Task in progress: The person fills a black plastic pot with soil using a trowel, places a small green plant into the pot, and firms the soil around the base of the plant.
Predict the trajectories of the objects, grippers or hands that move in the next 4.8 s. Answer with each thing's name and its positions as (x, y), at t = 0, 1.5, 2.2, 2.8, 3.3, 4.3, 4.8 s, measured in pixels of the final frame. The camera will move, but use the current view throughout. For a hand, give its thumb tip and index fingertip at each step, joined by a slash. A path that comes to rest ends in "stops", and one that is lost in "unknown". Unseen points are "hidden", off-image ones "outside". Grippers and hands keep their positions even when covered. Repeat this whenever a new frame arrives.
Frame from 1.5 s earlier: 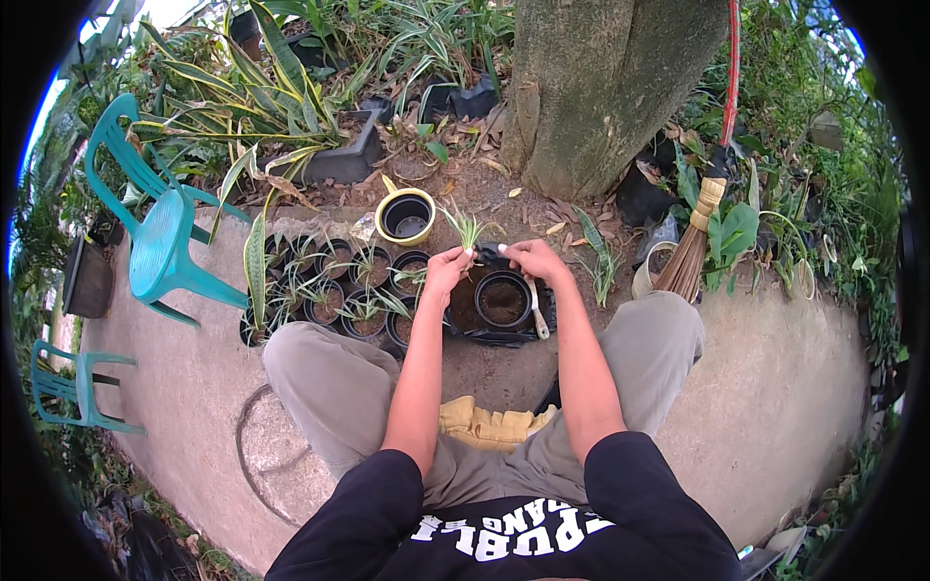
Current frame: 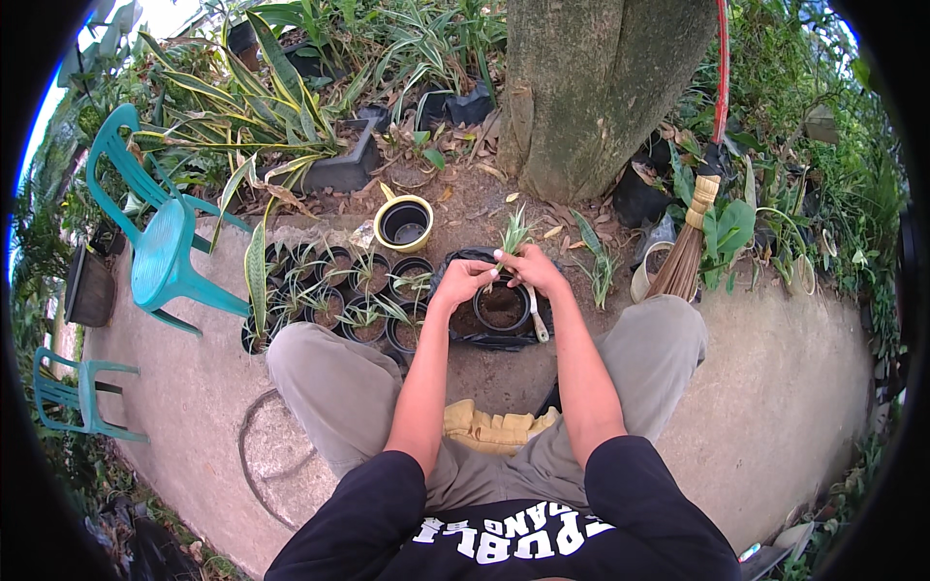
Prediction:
small green striped-leaf plant: (510, 241) (526, 256) (522, 279) (512, 290) (507, 294) stops
left hand: (497, 273)/(499, 270) (498, 279)/(497, 276) (489, 302)/(490, 294) (503, 324)/(497, 320) (499, 320)/(495, 300) (492, 318)/(498, 305) (490, 314)/(494, 310)
right hand: (496, 251)/(502, 263) (505, 267)/(507, 268) (515, 292)/(516, 294) (507, 303)/(513, 303) stops

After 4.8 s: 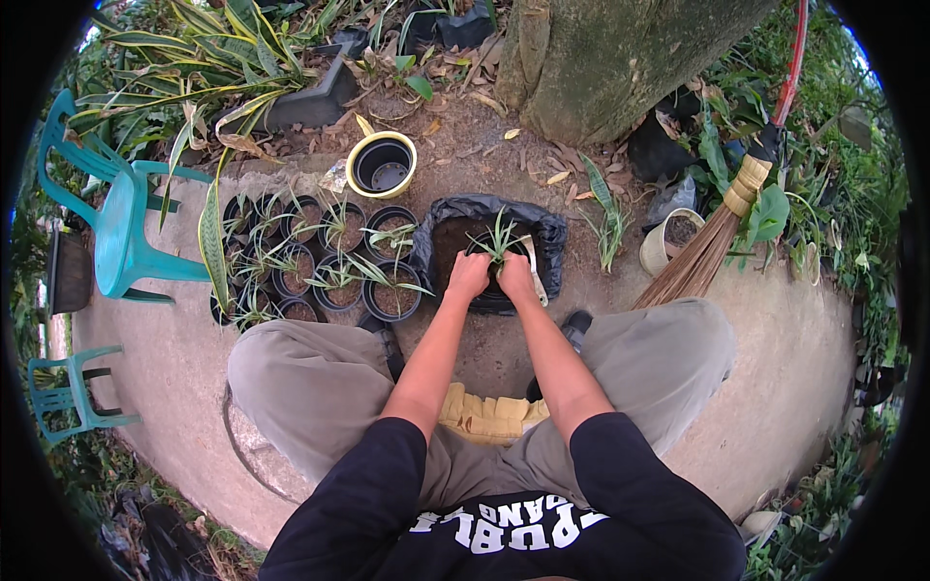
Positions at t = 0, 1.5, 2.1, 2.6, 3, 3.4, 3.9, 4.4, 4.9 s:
right hand: (504, 266)/(501, 256) (513, 262)/(514, 265) (510, 262)/(509, 246) (513, 269)/(507, 259) (514, 266)/(510, 260) (496, 289)/(510, 280) (492, 284)/(503, 280) (499, 282)/(508, 265) (496, 284)/(506, 279)

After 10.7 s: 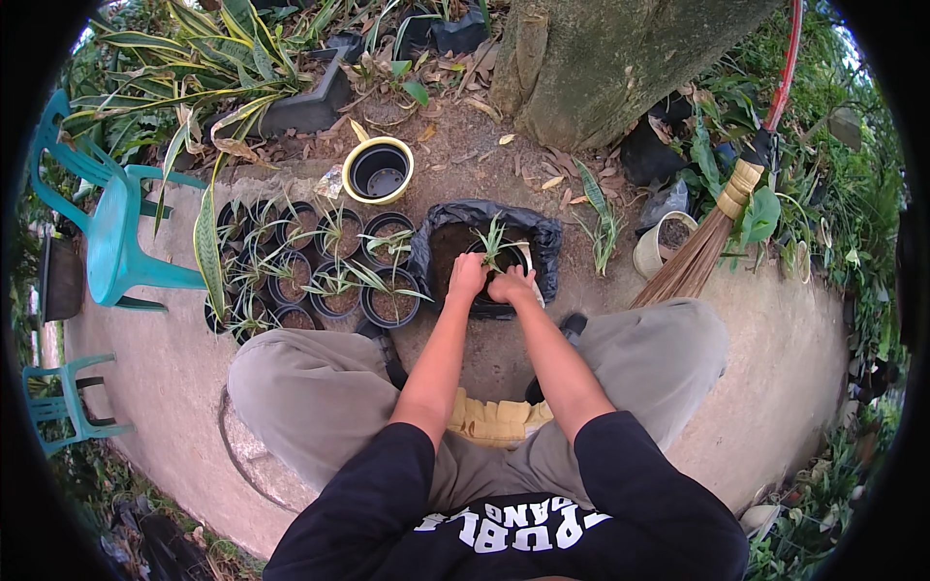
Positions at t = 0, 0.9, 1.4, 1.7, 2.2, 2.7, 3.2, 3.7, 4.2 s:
right hand: (496, 288)/(498, 279) (501, 292)/(503, 280) (499, 290)/(501, 284) (500, 288)/(506, 282) (503, 271)/(501, 268) (500, 265)/(502, 264) (499, 282)/(506, 265) (488, 287)/(497, 274) (491, 285)/(502, 279)

